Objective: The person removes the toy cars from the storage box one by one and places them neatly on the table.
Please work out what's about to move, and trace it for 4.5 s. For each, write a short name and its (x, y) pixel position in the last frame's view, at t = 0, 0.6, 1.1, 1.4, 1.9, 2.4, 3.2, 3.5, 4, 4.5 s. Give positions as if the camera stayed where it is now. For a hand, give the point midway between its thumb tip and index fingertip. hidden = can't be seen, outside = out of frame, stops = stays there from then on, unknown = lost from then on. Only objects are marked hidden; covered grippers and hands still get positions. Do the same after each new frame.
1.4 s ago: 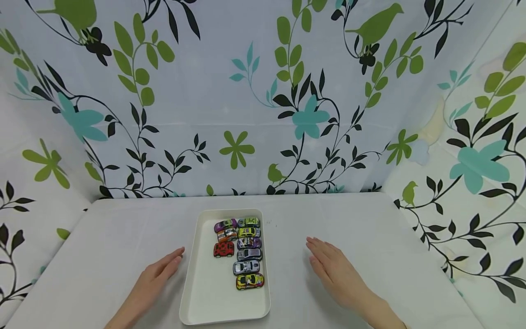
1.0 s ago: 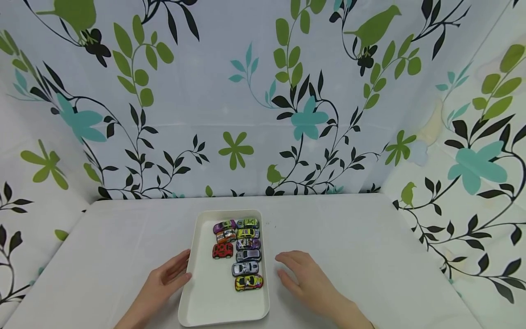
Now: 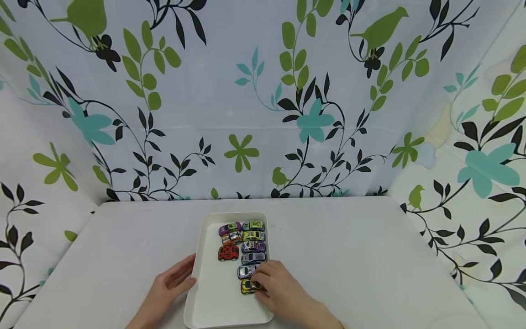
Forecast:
yellow toy car with red and black markings: (252, 286) (252, 287) (259, 268) (269, 259) (283, 243) (289, 236) (293, 227) stops
right hand: (249, 288) (249, 288) (257, 270) (267, 259) (281, 244) (288, 236) (291, 228) (291, 227) (291, 228) (278, 238)

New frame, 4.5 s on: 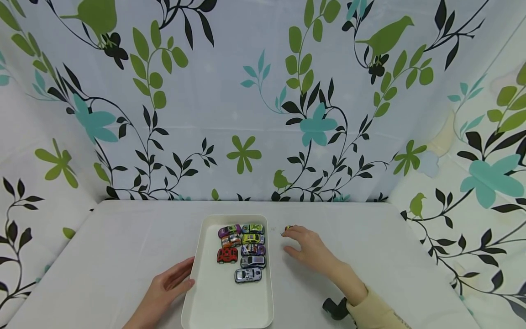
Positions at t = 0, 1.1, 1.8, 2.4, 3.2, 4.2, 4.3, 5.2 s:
pale blue and white toy car: (247, 275) (246, 275) (247, 278) (247, 280) (252, 265) (273, 255) (275, 253) (292, 243)
right hand: (278, 241) (245, 272) (244, 278) (245, 279) (253, 266) (271, 254) (272, 253) (290, 243)

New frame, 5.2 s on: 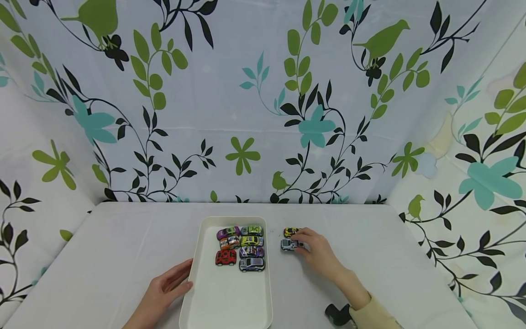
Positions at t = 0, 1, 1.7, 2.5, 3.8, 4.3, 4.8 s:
right hand: (289, 245) (292, 241) (292, 241) (276, 245) (246, 262) (246, 265) (245, 267)

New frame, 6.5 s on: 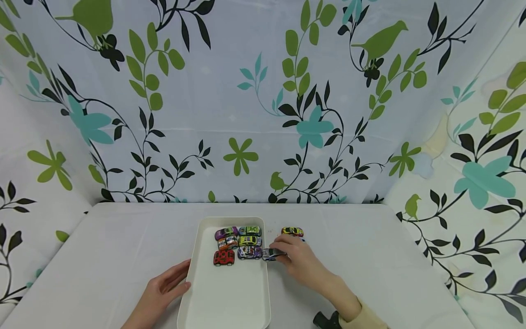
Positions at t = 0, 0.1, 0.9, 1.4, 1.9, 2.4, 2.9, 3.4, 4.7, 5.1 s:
gray-purple toy car: (273, 254) (274, 254) (287, 254) (294, 254) stops
right hand: (269, 253) (272, 253) (284, 252) (291, 253) (293, 252) (293, 250) (293, 250) (291, 249) (266, 247) (253, 249)

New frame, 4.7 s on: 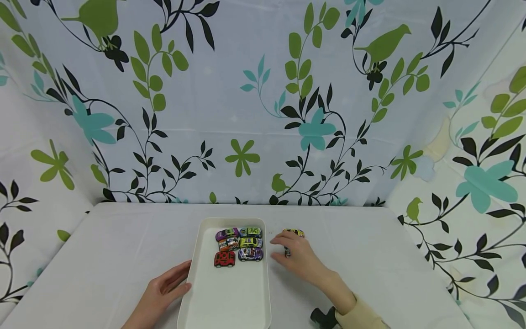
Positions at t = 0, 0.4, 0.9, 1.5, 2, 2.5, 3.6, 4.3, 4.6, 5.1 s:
white and purple toy car: (251, 254) (251, 254) (249, 254) (248, 254) (246, 253) (259, 244) (298, 235) (308, 234) (313, 234) (315, 236)
right hand: (267, 248) (254, 250) (244, 253) (242, 253) (241, 253) (254, 243) (294, 234) (305, 233) (308, 233) (310, 235)

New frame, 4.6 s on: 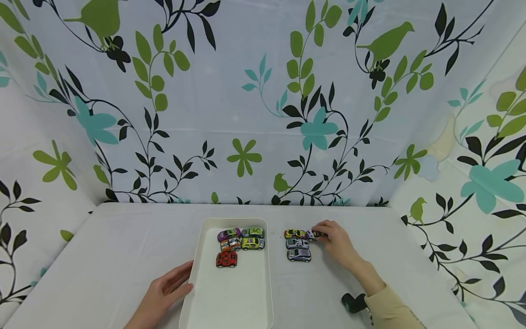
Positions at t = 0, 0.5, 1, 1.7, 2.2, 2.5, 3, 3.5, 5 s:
right hand: (310, 233) (312, 235) (312, 234) (311, 233) (299, 233) (287, 235) (267, 237) (252, 240) (248, 244)

